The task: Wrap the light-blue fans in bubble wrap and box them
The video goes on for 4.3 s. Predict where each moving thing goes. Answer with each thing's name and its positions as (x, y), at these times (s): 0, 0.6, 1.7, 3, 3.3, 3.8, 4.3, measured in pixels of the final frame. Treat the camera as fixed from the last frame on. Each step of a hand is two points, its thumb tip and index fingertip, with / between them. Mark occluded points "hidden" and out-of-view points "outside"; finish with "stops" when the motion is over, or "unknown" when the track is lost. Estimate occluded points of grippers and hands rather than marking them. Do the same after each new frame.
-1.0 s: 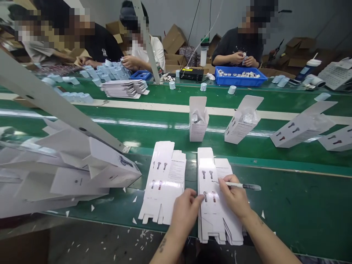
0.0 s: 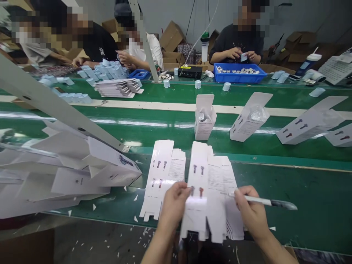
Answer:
white pen: (262, 201) (239, 183) (255, 206) (254, 204) (244, 192) (242, 191) (255, 212)
flat white fan box: (206, 191) (166, 182) (166, 182) (166, 182) hidden hidden hidden
flat white fan box: (230, 189) (230, 189) (221, 190) (179, 190) (164, 184) stops
left hand: (192, 187)/(189, 188) (205, 195)/(202, 194) (204, 193)/(203, 192) (166, 179)/(164, 181) (175, 185)/(177, 184) (202, 189)/(203, 194) (200, 188)/(203, 191)
right hand: (236, 192)/(237, 199) (221, 177)/(223, 183) (236, 201)/(239, 210) (238, 185)/(236, 178) (224, 182)/(225, 186) (225, 180)/(228, 188) (227, 195)/(230, 203)

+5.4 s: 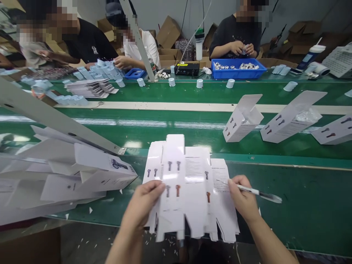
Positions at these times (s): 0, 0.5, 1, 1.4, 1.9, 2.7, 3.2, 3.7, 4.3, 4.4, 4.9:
white pen: (252, 191) (234, 187) (237, 225) (260, 222) (248, 207) (242, 204) (256, 213) (256, 199) (260, 223) (257, 231) (283, 206)
flat white fan box: (185, 188) (160, 187) (160, 187) (160, 187) (160, 187) hidden hidden hidden hidden hidden hidden
flat white fan box: (221, 197) (221, 197) (221, 197) (221, 197) (218, 191) (157, 187) stops
flat white fan box: hidden hidden hidden hidden hidden (232, 197) (232, 197) (232, 197) (232, 197) (232, 197) (210, 197)
left hand: (170, 185)/(168, 190) (186, 194)/(189, 193) (192, 195)/(198, 199) (193, 196)/(198, 199) (200, 193)/(203, 198) (204, 193)/(202, 182) (214, 190)/(217, 190) (215, 190)/(213, 193) (214, 190)/(213, 193) (214, 191)/(212, 194) (187, 188)/(185, 188)
right hand: (231, 182)/(233, 189) (216, 180)/(221, 187) (215, 218)/(220, 225) (229, 203)/(229, 204) (240, 189)/(235, 181) (237, 188)/(237, 179) (248, 199)/(249, 185) (235, 188)/(237, 194) (237, 213)/(240, 221) (234, 220)/(237, 228) (253, 196)/(255, 204)

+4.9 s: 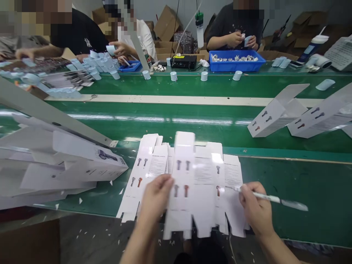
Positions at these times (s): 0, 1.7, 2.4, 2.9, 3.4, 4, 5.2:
white pen: (269, 198) (281, 212) (250, 187) (261, 206) (253, 221) (275, 208) (258, 206)
flat white fan box: (193, 187) (150, 180) hidden hidden hidden hidden hidden
flat white fan box: (228, 189) (227, 188) (149, 180) stops
left hand: (175, 180)/(174, 180) (212, 186)/(211, 190) (145, 185)/(145, 183) (207, 186)/(206, 187) (207, 186)/(207, 188) (210, 188)/(211, 188) (215, 180)/(208, 188)
right hand: (240, 189)/(242, 196) (261, 192)/(260, 194) (232, 176)/(233, 182) (235, 194)/(237, 200) (230, 206)/(232, 210) (256, 190)/(255, 192) (253, 184)/(247, 178)

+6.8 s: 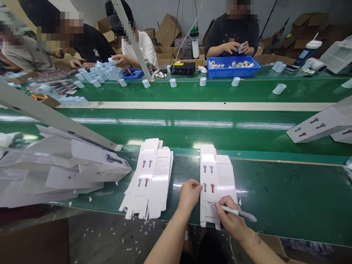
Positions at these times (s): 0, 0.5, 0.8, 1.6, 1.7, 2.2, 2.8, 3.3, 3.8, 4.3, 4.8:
white pen: (233, 211) (241, 201) (248, 202) (233, 183) (237, 186) (231, 211) (243, 198) (238, 203) (254, 207) (235, 186) (241, 202)
flat white fan box: (217, 186) (217, 186) (221, 183) (147, 179) (147, 179) (147, 179) (147, 179) (147, 179) (147, 179) hidden hidden
flat white fan box: hidden hidden hidden (217, 186) (217, 186) (217, 186) (217, 186) (215, 185) (210, 186) (152, 178) (152, 178)
left hand: (201, 187)/(200, 188) (202, 187)/(203, 189) (211, 183)/(207, 187) (198, 186)/(198, 185) (201, 186)/(202, 187) (201, 186)/(202, 187) (202, 179)/(204, 180) (198, 177)/(200, 179) (193, 173)/(189, 179) (170, 180)/(172, 179) (199, 187)/(200, 187)
right hand: (216, 203)/(218, 210) (238, 187)/(236, 178) (243, 187)/(241, 178) (219, 176)/(221, 181) (223, 179)/(224, 183) (217, 203)/(220, 209) (237, 185)/(236, 177) (234, 188)/(232, 180) (243, 189)/(238, 179) (220, 179)/(222, 185) (220, 192)/(222, 197)

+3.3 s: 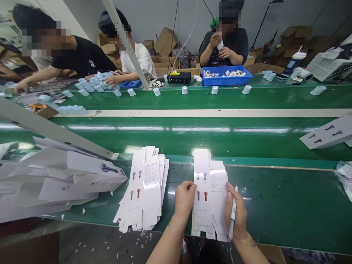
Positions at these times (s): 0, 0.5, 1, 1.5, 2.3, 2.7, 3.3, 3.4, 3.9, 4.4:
white pen: (234, 211) (248, 216) (230, 194) (236, 210) (249, 203) (232, 194) (231, 227) (229, 226) (242, 215) (246, 219)
flat white fan box: (211, 194) (204, 195) (146, 188) (146, 188) (146, 188) hidden hidden hidden hidden hidden
flat white fan box: hidden hidden (211, 196) (211, 196) (193, 195) (148, 189) stops
left hand: (194, 185)/(196, 187) (188, 181)/(184, 188) (165, 189)/(168, 188) (195, 195)/(196, 195) (180, 192)/(178, 193) (130, 190)/(129, 192) (194, 196)/(199, 196) (194, 196)/(199, 196) (198, 197)/(201, 198) (200, 193)/(197, 198)
right hand: (229, 196)/(228, 187) (237, 197)/(233, 187) (215, 187)/(218, 193) (216, 200)/(218, 205) (228, 194)/(229, 200) (217, 186)/(220, 193) (214, 217)/(217, 224) (213, 217)/(216, 225) (236, 200)/(236, 191) (238, 198)/(236, 191)

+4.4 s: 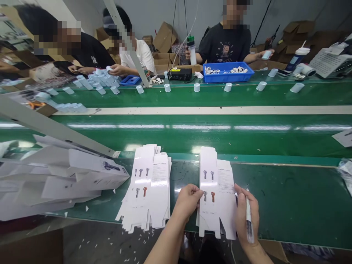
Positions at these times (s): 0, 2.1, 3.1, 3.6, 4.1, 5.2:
white pen: (249, 216) (253, 195) (231, 219) (251, 210) (265, 208) (225, 215)
flat white fan box: (218, 192) (171, 187) (147, 185) (147, 185) (147, 185) hidden
flat white fan box: hidden (216, 192) (216, 192) (216, 192) (205, 193) (148, 189)
left hand: (202, 190)/(199, 195) (155, 192)/(154, 198) (196, 193)/(200, 194) (203, 195)/(203, 196) (194, 192)/(186, 192) (191, 193)/(195, 193)
right hand: (241, 195)/(238, 188) (236, 184)/(236, 191) (215, 212)/(216, 218) (236, 201)/(235, 208) (251, 191)/(248, 190) (209, 208)/(212, 214)

